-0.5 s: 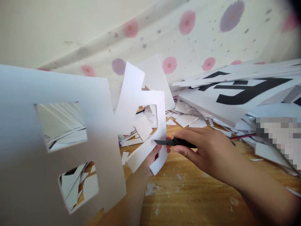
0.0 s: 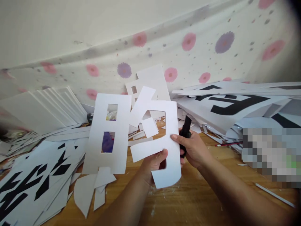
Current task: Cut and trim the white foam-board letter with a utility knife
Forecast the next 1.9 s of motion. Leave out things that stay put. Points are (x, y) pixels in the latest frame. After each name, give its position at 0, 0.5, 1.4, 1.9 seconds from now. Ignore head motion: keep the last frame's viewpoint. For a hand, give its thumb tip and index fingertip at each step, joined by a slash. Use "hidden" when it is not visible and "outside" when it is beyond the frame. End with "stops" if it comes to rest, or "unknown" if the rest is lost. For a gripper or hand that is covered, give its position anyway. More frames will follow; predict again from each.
white foam-board letter: (132, 129) (132, 133) (142, 124) (150, 123)
black utility knife: (185, 133) (184, 134) (194, 127) (198, 125)
left hand: (167, 150)/(176, 148) (167, 154)/(160, 137) (158, 144)/(153, 137) (120, 130)/(129, 128)
right hand: (172, 135)/(173, 136) (173, 134)/(171, 134) (183, 125)/(183, 125) (187, 123)/(187, 124)

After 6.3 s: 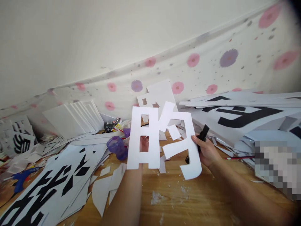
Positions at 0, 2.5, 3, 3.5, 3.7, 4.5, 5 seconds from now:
white foam-board letter: (159, 133) (160, 128) (157, 126) (152, 128) (152, 127) (168, 133) (166, 135)
black utility knife: (200, 139) hidden outside (210, 156) (207, 155) (202, 154) (202, 154)
left hand: (143, 131)/(149, 131) (152, 146)/(149, 140) (151, 147)/(148, 142) (143, 146)/(142, 142) (142, 146)/(142, 142) (158, 155)/(155, 149) (152, 154)/(151, 150)

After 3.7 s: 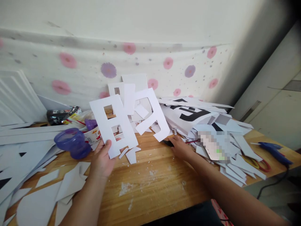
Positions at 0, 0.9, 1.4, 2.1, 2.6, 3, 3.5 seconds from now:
white foam-board letter: (127, 119) (143, 125) (141, 126) (141, 130) (140, 131) stops
left hand: (114, 139)/(113, 135) (131, 146)/(128, 141) (125, 145)/(123, 143) (120, 149)/(123, 146) (120, 148)/(125, 151) (121, 146)/(123, 150) (119, 159)/(123, 159)
right hand: (173, 147)/(166, 140) (178, 147)/(179, 137) (173, 137)/(171, 134) (167, 140)/(168, 140) stops

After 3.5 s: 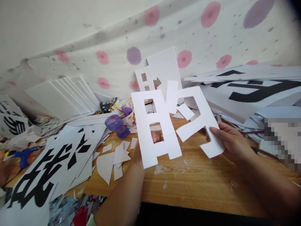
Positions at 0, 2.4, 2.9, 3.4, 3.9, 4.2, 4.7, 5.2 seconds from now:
white foam-board letter: (168, 118) (167, 118) (166, 119) (171, 110) (181, 107) (178, 111) (174, 118) (166, 122)
right hand: (209, 129)/(208, 126) (213, 128)/(212, 127) (213, 129)/(213, 127) (220, 123)/(217, 122) (228, 120)/(224, 119) (225, 123)/(221, 122) (212, 126)/(209, 125) (209, 128)/(206, 125)

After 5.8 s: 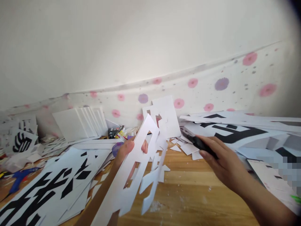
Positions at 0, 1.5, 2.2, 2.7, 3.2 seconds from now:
white foam-board letter: (148, 160) (168, 161) (170, 161) stops
black utility knife: (201, 145) (189, 160) (195, 156) (190, 161) (205, 149)
left hand: (136, 140)/(144, 151) (176, 169)/(170, 164) (177, 171)/(169, 167) stops
right hand: (201, 150)/(196, 137) (192, 165)/(189, 150) (196, 161)/(194, 147) (194, 166)/(191, 150) (203, 154)/(203, 142)

